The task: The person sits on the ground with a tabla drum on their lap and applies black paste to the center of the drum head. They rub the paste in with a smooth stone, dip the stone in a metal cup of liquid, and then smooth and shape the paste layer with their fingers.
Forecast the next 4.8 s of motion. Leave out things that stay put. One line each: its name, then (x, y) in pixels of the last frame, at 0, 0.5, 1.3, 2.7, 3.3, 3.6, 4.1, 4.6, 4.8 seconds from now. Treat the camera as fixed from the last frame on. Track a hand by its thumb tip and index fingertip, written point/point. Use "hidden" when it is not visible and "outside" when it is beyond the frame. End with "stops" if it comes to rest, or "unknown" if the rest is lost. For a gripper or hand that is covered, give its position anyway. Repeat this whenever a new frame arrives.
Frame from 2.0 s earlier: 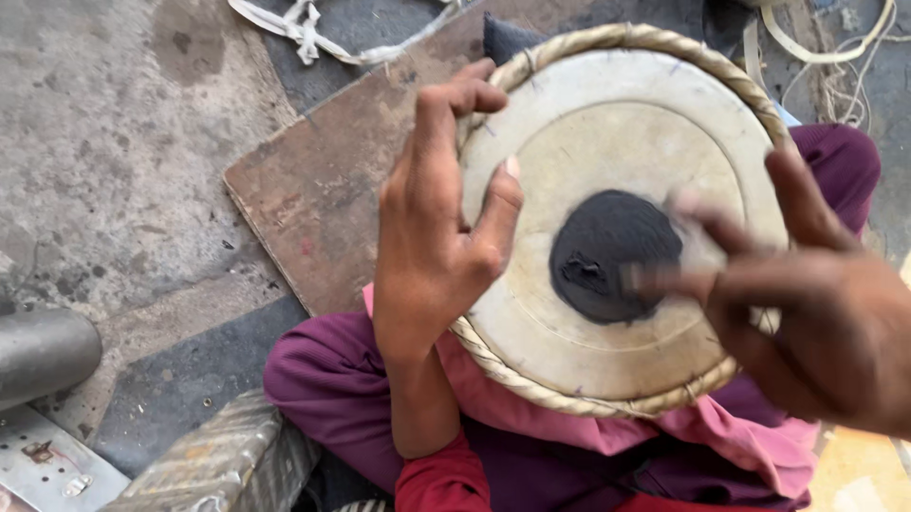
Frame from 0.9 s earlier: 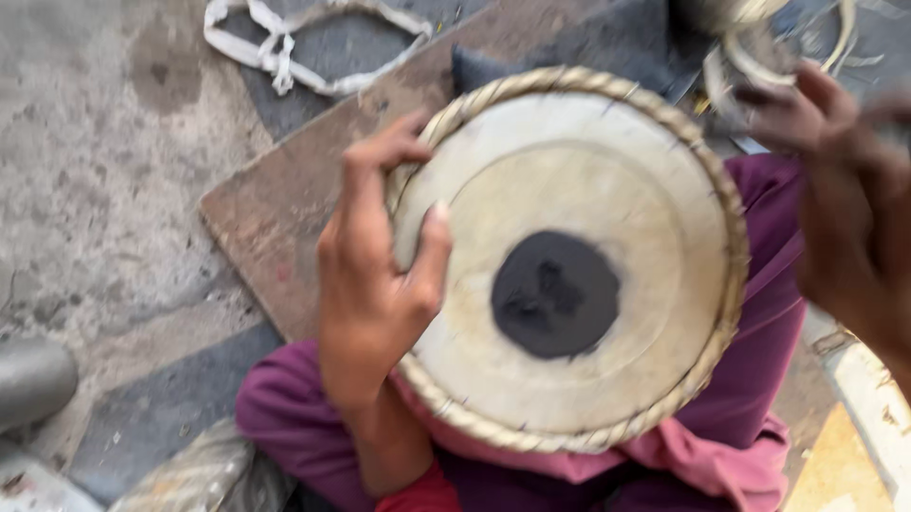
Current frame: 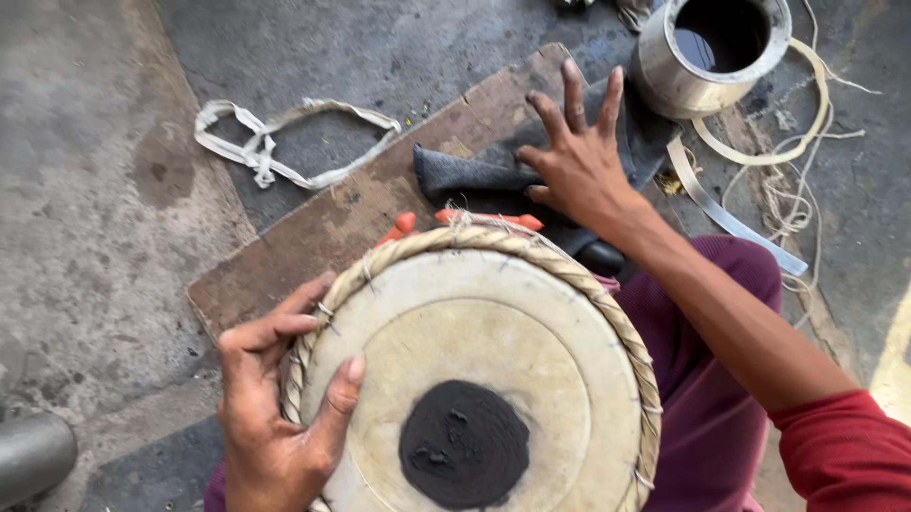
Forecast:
tabla drum: (471, 398) (470, 396) (464, 397) (451, 386) (466, 369) (476, 380) (483, 407) stops
dark grey cloth: (534, 159) (519, 131) stops
smooth black stone: hidden (568, 200) (604, 173) (615, 174) (615, 174) (615, 174) hidden hidden hidden
left hand: (355, 360)/(303, 324) (351, 362)/(298, 329) (350, 355)/(296, 318) (339, 337)/(292, 302) (343, 321)/(305, 299) (351, 322)/(313, 287) (372, 336)/(347, 301) (378, 334)/(353, 296) (383, 338)/(350, 297)
right hand: (544, 188)/(536, 148) (532, 131)/(543, 84) (581, 209)/(611, 150) (520, 201)/(521, 171) (549, 154)/(560, 138) (644, 150)/(646, 138) (578, 448)/(546, 413) (570, 452)/(528, 419) (565, 472)/(534, 408)

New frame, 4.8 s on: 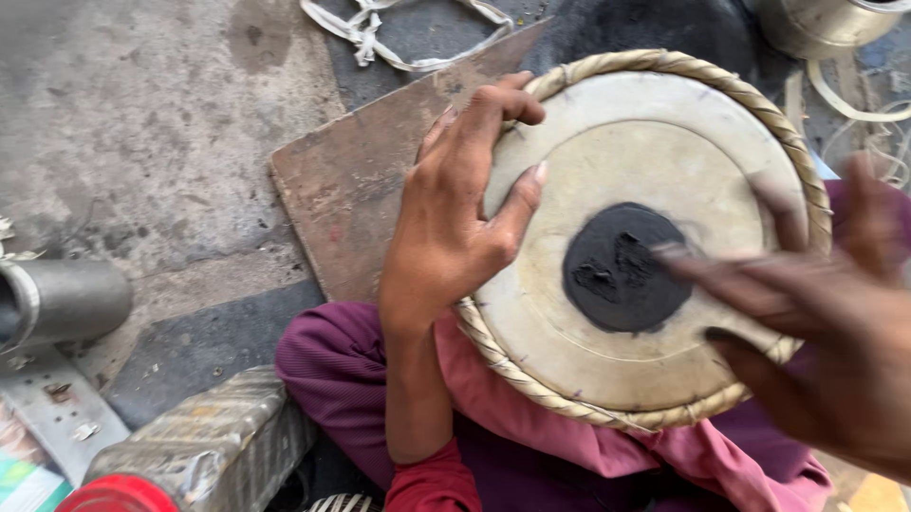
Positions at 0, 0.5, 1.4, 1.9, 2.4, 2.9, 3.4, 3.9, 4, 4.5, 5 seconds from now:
left hand: (537, 172)/(526, 112) (539, 170)/(530, 120) (544, 170)/(536, 121) (546, 175)/(540, 125) (551, 171)/(540, 124) (548, 174)/(538, 137) (534, 173)/(533, 130) (536, 178)/(540, 138) (537, 174)/(538, 136) (540, 184)/(544, 143) (536, 183)/(542, 149)
right hand: (695, 334)/(691, 254) (714, 306)/(678, 300) (680, 312)/(647, 285) (672, 345)/(660, 317) (692, 339)/(674, 325) (679, 362)/(645, 307) (678, 322)/(647, 274) (672, 286)/(651, 245) (684, 311)/(653, 267) (676, 301)/(652, 259) (672, 284)/(642, 256)

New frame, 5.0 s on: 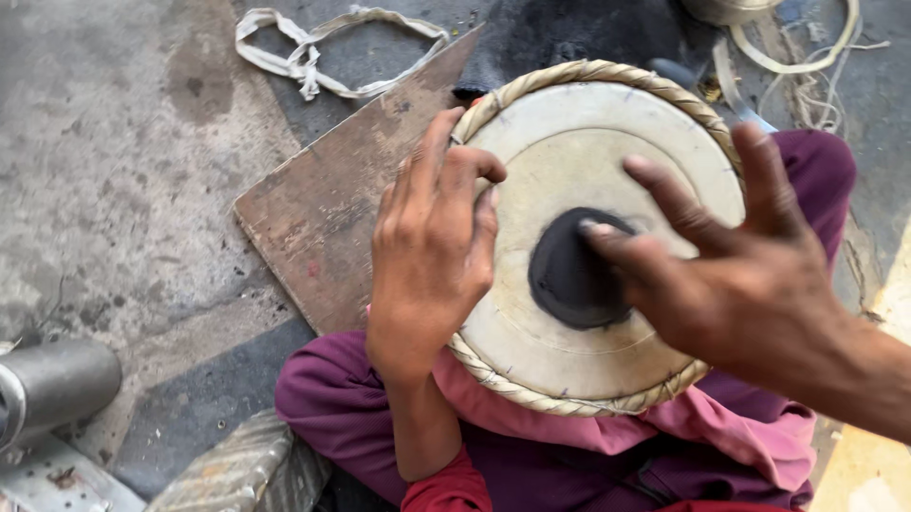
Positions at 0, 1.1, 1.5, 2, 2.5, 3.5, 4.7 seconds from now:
left hand: (490, 197)/(489, 166) (485, 190)/(479, 154) (482, 188)/(473, 153) (477, 197)/(475, 161) (473, 203)/(477, 166) (461, 206)/(476, 171) (500, 222)/(449, 117)
right hand: (634, 268)/(602, 248) (624, 314)/(600, 288) (639, 300)/(614, 265) (639, 277)/(615, 242) (617, 286)/(594, 263) (607, 307)/(573, 289) (702, 278)/(722, 183)

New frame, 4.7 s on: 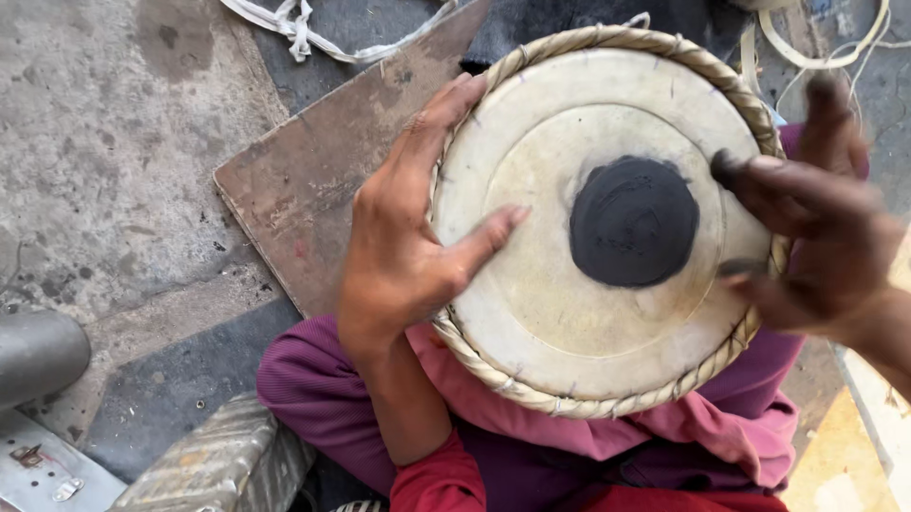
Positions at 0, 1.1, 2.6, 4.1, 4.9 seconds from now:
left hand: (511, 213)/(464, 92) (526, 175)/(473, 108) (508, 179)/(473, 147) (497, 180)/(465, 156) (504, 180)/(477, 156)
right hand: (718, 285)/(757, 188) (690, 245)/(652, 219) (686, 303)/(659, 275) (655, 254)/(650, 217) (657, 293)/(630, 259)

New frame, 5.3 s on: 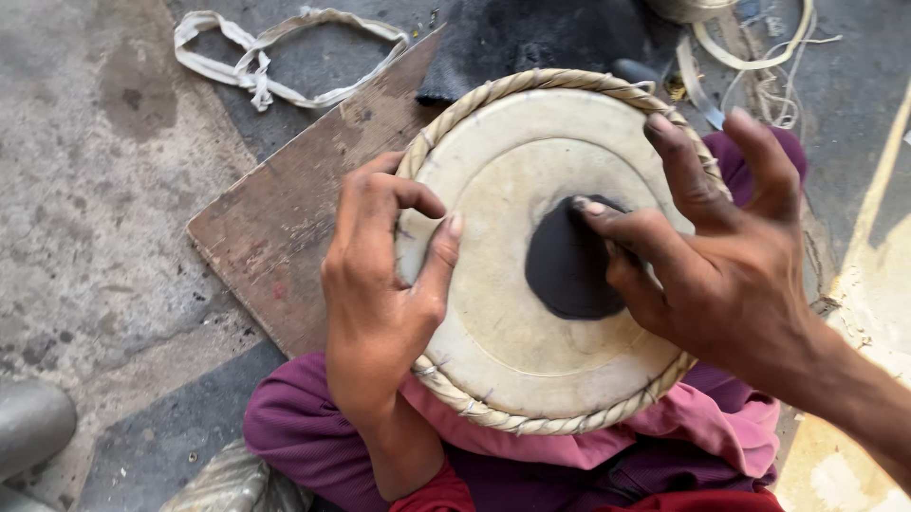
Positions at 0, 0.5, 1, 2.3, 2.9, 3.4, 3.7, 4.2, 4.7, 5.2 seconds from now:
tabla drum: (559, 250) (539, 245) (553, 247) (556, 254) (548, 260) (548, 259) (548, 255) (556, 256) (545, 254) (551, 247)
left hand: (452, 221)/(428, 204) (316, 240)/(289, 250) (441, 206)/(396, 139) (437, 209)/(394, 140) (438, 213)/(391, 138) (432, 213)/(386, 142) (436, 210)/(385, 142) (434, 210)/(388, 142) (424, 205)/(380, 146) (421, 206)/(389, 142)
right hand: (611, 261)/(603, 231) (685, 191)/(705, 154) (614, 303)/(574, 281) (609, 305)/(573, 275) (583, 313)/(555, 289) (591, 300)/(560, 267) (563, 262)/(546, 245) (583, 302)/(547, 286) (623, 274)/(642, 231) (624, 246)/(594, 225)

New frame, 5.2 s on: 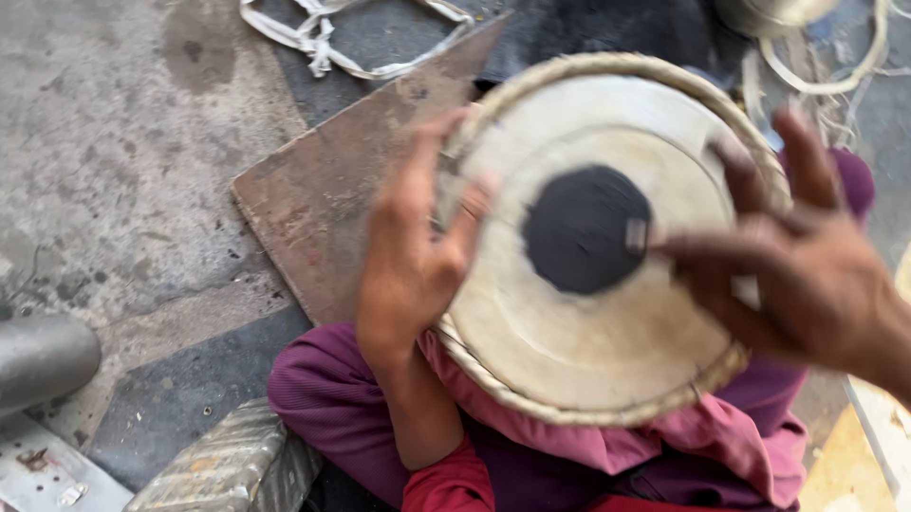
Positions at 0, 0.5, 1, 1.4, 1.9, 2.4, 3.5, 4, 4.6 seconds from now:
right hand: (684, 247)/(658, 221) (622, 259)/(581, 237) (626, 300)/(594, 274) (627, 294)/(597, 251) (631, 246)/(610, 217) (622, 251)/(607, 219) (596, 261)/(571, 243) (596, 308)/(567, 281) (697, 268)/(730, 231)

